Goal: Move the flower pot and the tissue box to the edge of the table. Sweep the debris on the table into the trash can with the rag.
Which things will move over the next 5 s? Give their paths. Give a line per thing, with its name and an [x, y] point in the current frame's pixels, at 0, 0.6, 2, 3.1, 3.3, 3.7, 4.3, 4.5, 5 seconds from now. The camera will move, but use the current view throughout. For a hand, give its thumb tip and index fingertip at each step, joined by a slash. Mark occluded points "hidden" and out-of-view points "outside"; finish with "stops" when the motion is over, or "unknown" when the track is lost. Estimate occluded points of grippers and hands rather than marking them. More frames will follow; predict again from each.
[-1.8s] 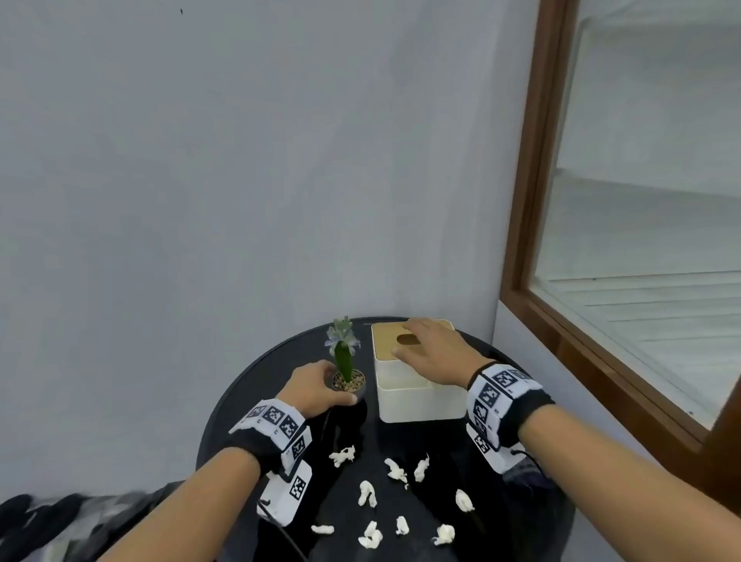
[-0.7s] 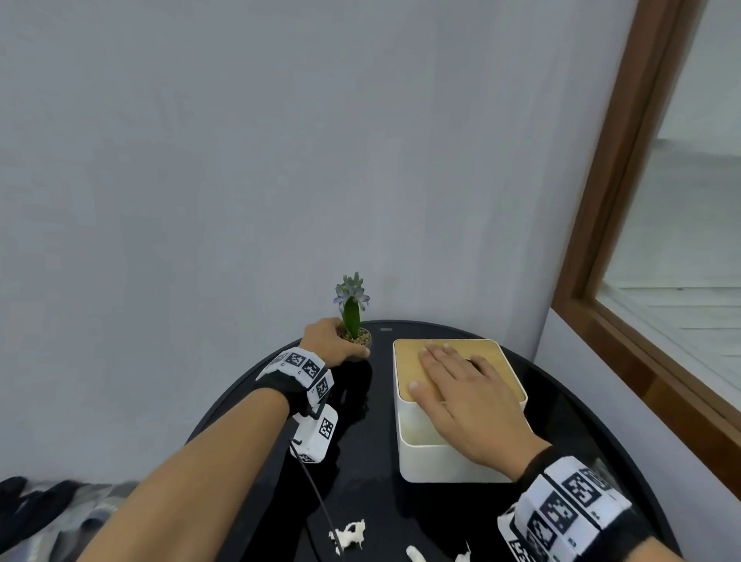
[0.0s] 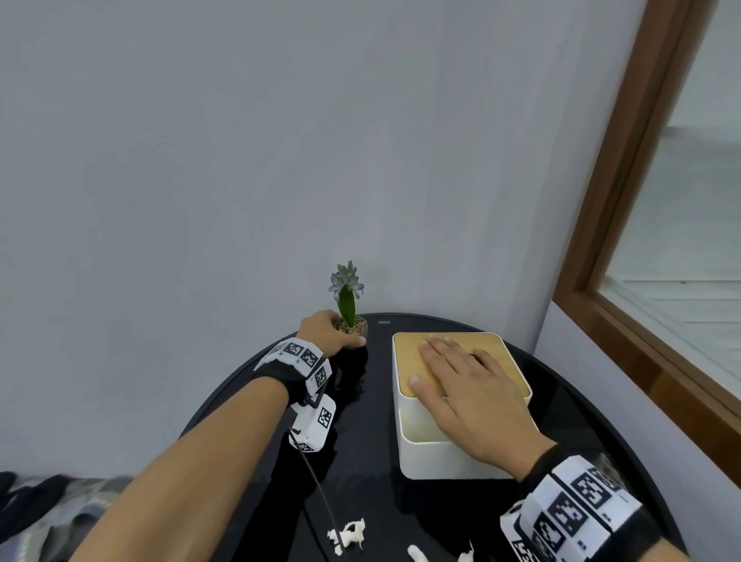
white tissue box with wooden lid: [455, 406] [455, 406] [435, 352] [427, 327] stops
gray checked rag: hidden hidden outside outside outside outside outside outside [617, 554]
left hand: [369, 342]/[345, 327] [376, 382]/[350, 350] [416, 377]/[398, 343] [410, 352]/[392, 322] [409, 353]/[392, 324] [407, 356]/[388, 326] [376, 497]/[350, 427] outside/[339, 514] outside
right hand: [419, 376]/[418, 341] [434, 380]/[444, 352] [460, 379]/[474, 340] [453, 351]/[467, 317] [459, 351]/[468, 322] [468, 361]/[478, 327] [521, 489]/[532, 413] [555, 546]/[558, 473] [576, 555]/[588, 500]

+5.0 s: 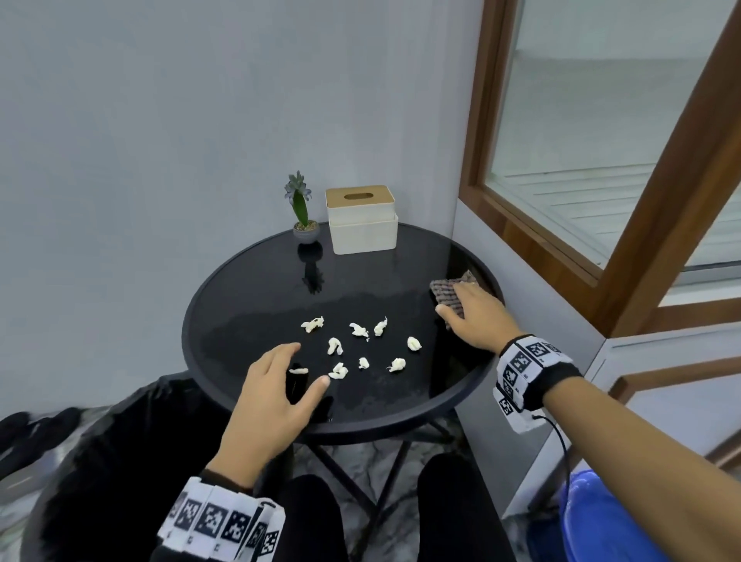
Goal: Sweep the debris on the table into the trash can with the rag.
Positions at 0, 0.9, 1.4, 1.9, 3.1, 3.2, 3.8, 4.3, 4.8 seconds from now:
gray checked rag: [453, 293] [403, 319] [395, 311] [358, 325] [338, 331] [333, 329] [389, 337] [344, 340] [344, 299]
crumpled white paper scrap: [335, 345] [335, 345] [335, 345] [334, 346] [316, 350] [314, 349] [314, 349] [311, 349] hidden
left hand: [325, 381]/[302, 344] [323, 383]/[298, 353] [321, 385]/[297, 352] [319, 385]/[294, 352] [317, 385]/[294, 353] [316, 385]/[293, 354] [312, 384]/[289, 354] [311, 383]/[287, 352] [305, 377]/[283, 348]
right hand: [439, 306]/[453, 289] [410, 334]/[409, 342] [405, 316]/[401, 323] [375, 330]/[364, 331] [347, 340]/[345, 351] [355, 329]/[346, 339] [387, 355]/[398, 344] [348, 364]/[354, 352] [364, 289]/[367, 299]

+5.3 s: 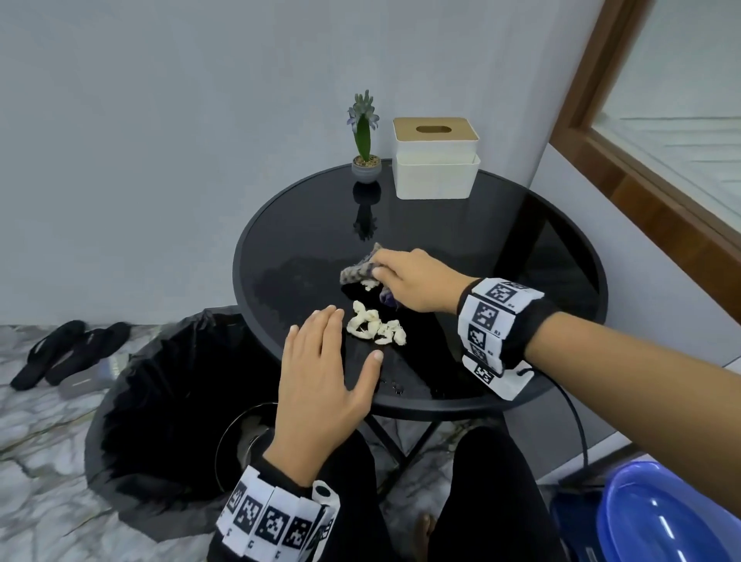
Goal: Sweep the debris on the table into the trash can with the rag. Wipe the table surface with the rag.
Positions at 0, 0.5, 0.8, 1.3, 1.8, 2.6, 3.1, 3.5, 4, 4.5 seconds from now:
gray checked rag: [365, 272] [398, 281] [424, 304] [400, 298] [325, 297] [228, 293] [212, 286] [282, 257] [244, 292] [294, 312]
crumpled white paper scrap: [369, 284] [357, 305] [357, 305] [357, 305] hidden hidden hidden hidden hidden hidden
left hand: [375, 356]/[342, 315] [360, 368]/[328, 323] [348, 370]/[313, 321] [335, 372]/[297, 321] [308, 370]/[267, 321] [215, 377]/[183, 342] [211, 371]/[180, 341] [219, 363]/[190, 331] [253, 338]/[232, 302] [257, 336]/[238, 299]
right hand: [378, 266]/[383, 278] [417, 272]/[414, 284] [436, 310]/[443, 311] [413, 322]/[407, 334] [338, 304]/[338, 314] [238, 289]/[243, 297] [230, 271]/[223, 279] [301, 246]/[299, 251] [261, 287]/[264, 293] [307, 308]/[314, 312]

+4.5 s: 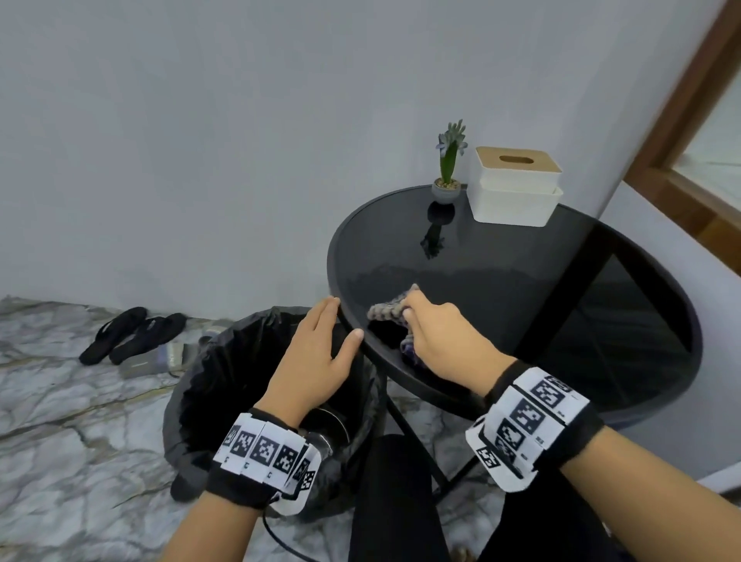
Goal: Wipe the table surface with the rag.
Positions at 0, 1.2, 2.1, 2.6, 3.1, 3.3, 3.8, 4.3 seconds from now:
gray checked rag: [393, 312] [413, 284] [409, 275] [450, 298] [433, 348] [451, 339] [470, 337] [489, 289]
left hand: [358, 330]/[337, 295] [356, 327]/[339, 296] [357, 325]/[340, 294] [360, 327]/[343, 297] [361, 327]/[343, 298] [360, 328]/[342, 299] [411, 319]/[394, 290] [446, 313]/[428, 285]
right hand: [407, 309]/[409, 314] [397, 303]/[406, 277] [402, 296]/[402, 269] [450, 320]/[445, 289] [446, 379]/[420, 341] [458, 366]/[438, 329] [477, 366]/[459, 327] [487, 306]/[484, 281]

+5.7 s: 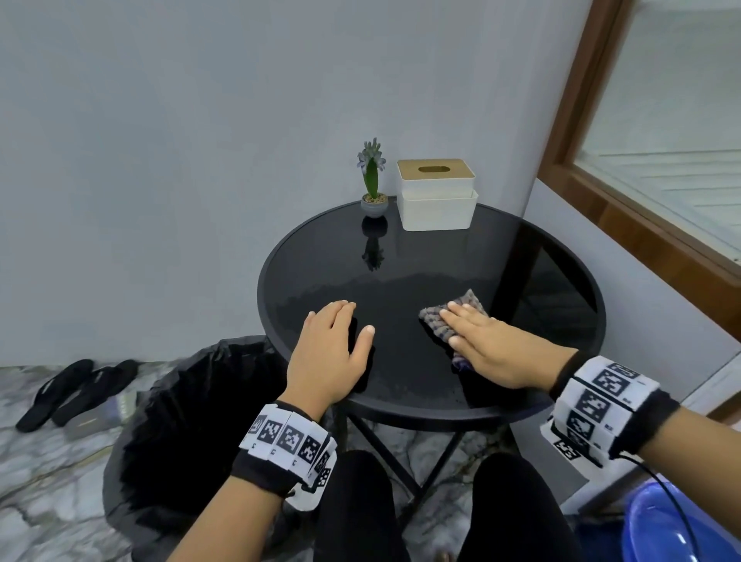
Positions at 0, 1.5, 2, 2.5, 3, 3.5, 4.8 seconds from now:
gray checked rag: [452, 317] [470, 331] [479, 285] [505, 296] [496, 314] [490, 336] [543, 292]
left hand: [366, 327]/[352, 303] [412, 336]/[393, 307] [443, 351]/[423, 323] [443, 353]/[425, 323] [440, 352]/[421, 323] [437, 351]/[421, 325] [500, 354]/[469, 321]
right hand: [453, 340]/[444, 309] [479, 356]/[468, 322] [478, 302]/[478, 280] [510, 311]/[504, 288] [507, 332]/[495, 306] [510, 359]/[491, 327] [544, 305]/[545, 279]

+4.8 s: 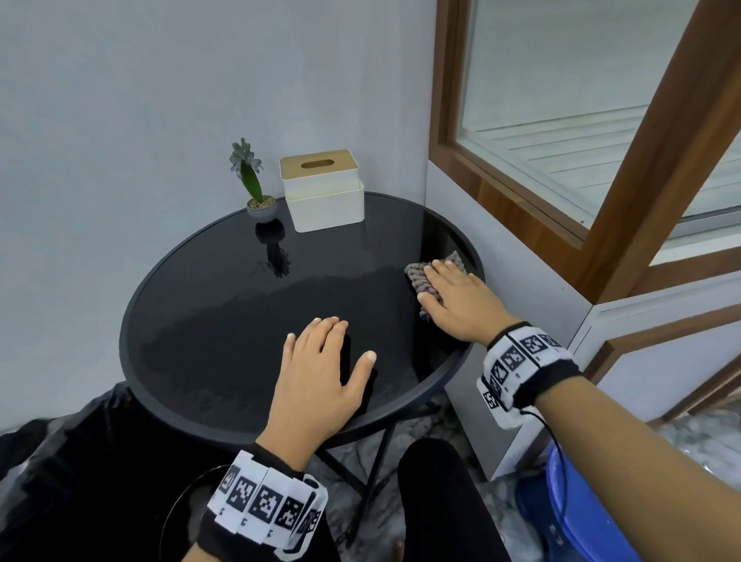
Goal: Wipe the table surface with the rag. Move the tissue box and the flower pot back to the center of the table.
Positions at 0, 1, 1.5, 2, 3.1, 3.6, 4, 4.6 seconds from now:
white tissue box with wooden lid: [323, 190] [323, 190] [323, 190] [323, 190] [323, 190] [321, 188] [330, 199] [348, 232]
left hand: [369, 357]/[347, 324] [366, 358]/[344, 325] [368, 358]/[346, 324] [351, 336]/[323, 295] [321, 207]/[295, 194] [317, 199]/[288, 192] [320, 212]/[297, 206] [332, 249]/[304, 236]
right hand: [424, 293]/[426, 265] [417, 287]/[418, 256] [416, 288]/[420, 256] [409, 295]/[420, 257] [345, 199]/[356, 187] [341, 199]/[358, 194] [350, 213]/[369, 206] [370, 252]/[392, 239]

